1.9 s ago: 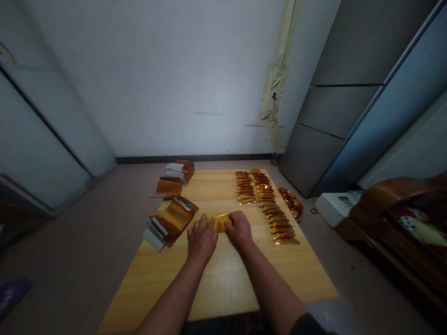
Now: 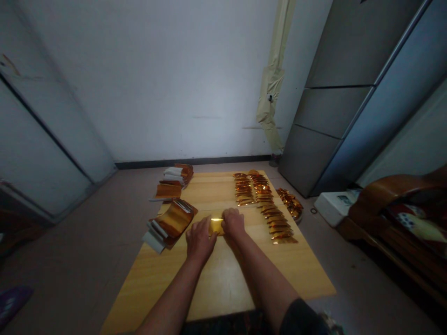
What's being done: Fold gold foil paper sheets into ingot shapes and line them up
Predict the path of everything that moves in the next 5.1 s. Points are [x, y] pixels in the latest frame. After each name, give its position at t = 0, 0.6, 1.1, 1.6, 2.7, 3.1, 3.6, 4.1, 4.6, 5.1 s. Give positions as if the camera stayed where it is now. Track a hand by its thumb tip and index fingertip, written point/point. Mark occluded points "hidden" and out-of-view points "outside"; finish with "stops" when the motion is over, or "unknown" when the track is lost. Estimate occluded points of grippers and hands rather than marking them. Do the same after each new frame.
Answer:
gold foil paper sheet: [217, 226] [215, 229] [217, 233] [220, 232] stops
left hand: [213, 231]/[211, 216] [213, 231]/[207, 213] [212, 224]/[212, 223] [213, 223]/[212, 225] [214, 227]/[214, 224] [217, 228]/[217, 230] [219, 234]/[218, 233] [219, 236]/[218, 234] [217, 239]/[219, 230] [206, 242]/[219, 231]
right hand: [224, 222]/[223, 218] [224, 221]/[222, 221] [222, 226]/[221, 223] [227, 220]/[230, 222] [228, 224]/[228, 225] [234, 231]/[227, 229] [237, 239]/[231, 241] [225, 237]/[226, 230] [235, 238]/[230, 232] [239, 236]/[229, 231]

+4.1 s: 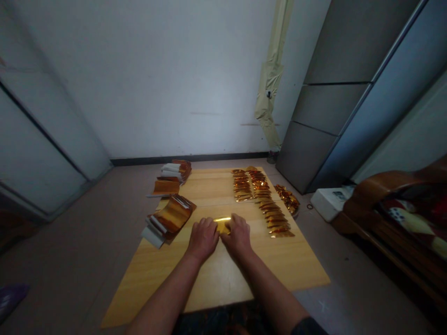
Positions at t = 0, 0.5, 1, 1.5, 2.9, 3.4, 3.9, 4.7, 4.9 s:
left hand: [218, 231]/[216, 229] [216, 234]/[217, 226] [205, 237]/[218, 227] [210, 238]/[216, 228] [208, 221]/[212, 217] [209, 220]/[212, 220] [210, 221]/[212, 222] stops
right hand: [223, 232]/[224, 226] [233, 233]/[228, 227] [237, 231]/[228, 226] [232, 235]/[227, 231] [226, 217]/[227, 218] [226, 217]/[227, 218] [226, 216]/[228, 216] [218, 222]/[225, 218] [222, 221]/[225, 219]

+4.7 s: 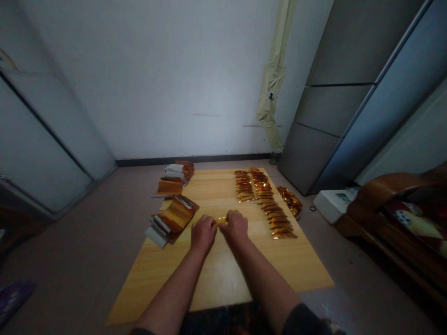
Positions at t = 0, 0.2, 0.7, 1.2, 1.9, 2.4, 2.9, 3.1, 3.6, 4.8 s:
right hand: [221, 223]/[227, 218] [225, 222]/[228, 220] [236, 224]/[229, 221] [235, 223]/[229, 218] [234, 223]/[227, 217] [230, 226]/[226, 229] [230, 222]/[227, 224] [230, 221]/[227, 220] stops

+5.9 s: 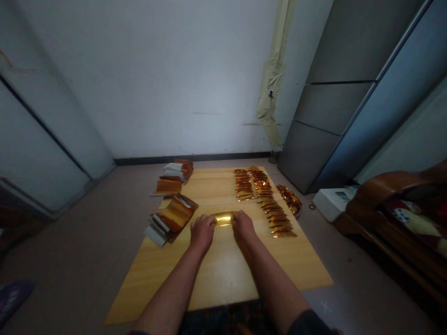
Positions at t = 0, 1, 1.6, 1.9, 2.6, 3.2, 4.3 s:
gold foil paper sheet: [223, 220] [221, 219] [223, 219] [222, 219] [223, 221] [223, 222] [222, 229]
left hand: [211, 224]/[216, 223] [215, 222]/[215, 224] [212, 224]/[215, 223] [212, 227]/[215, 225] [214, 228]/[215, 223] [214, 227]/[212, 217] [207, 243]/[218, 233]
right hand: [235, 221]/[231, 222] [226, 218]/[231, 214] [238, 216]/[234, 218] [236, 221]/[231, 221] [237, 219]/[233, 212] [238, 225]/[234, 219] [235, 229]/[236, 233]

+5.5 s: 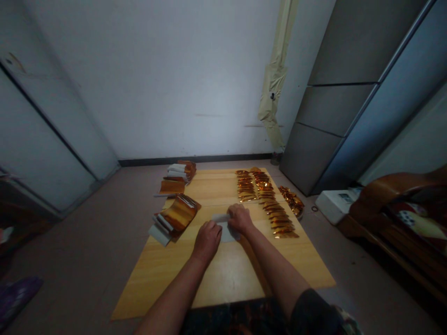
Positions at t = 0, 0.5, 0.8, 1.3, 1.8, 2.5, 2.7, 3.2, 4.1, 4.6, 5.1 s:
right hand: [230, 220]/[228, 216] [227, 230]/[224, 225] [226, 230]/[224, 225] [230, 229]/[230, 224] [232, 220]/[231, 212] [219, 220]/[225, 209] [222, 220]/[228, 209] [241, 218]/[244, 210] [232, 236]/[225, 230] [230, 232]/[226, 230] [229, 230]/[227, 229]

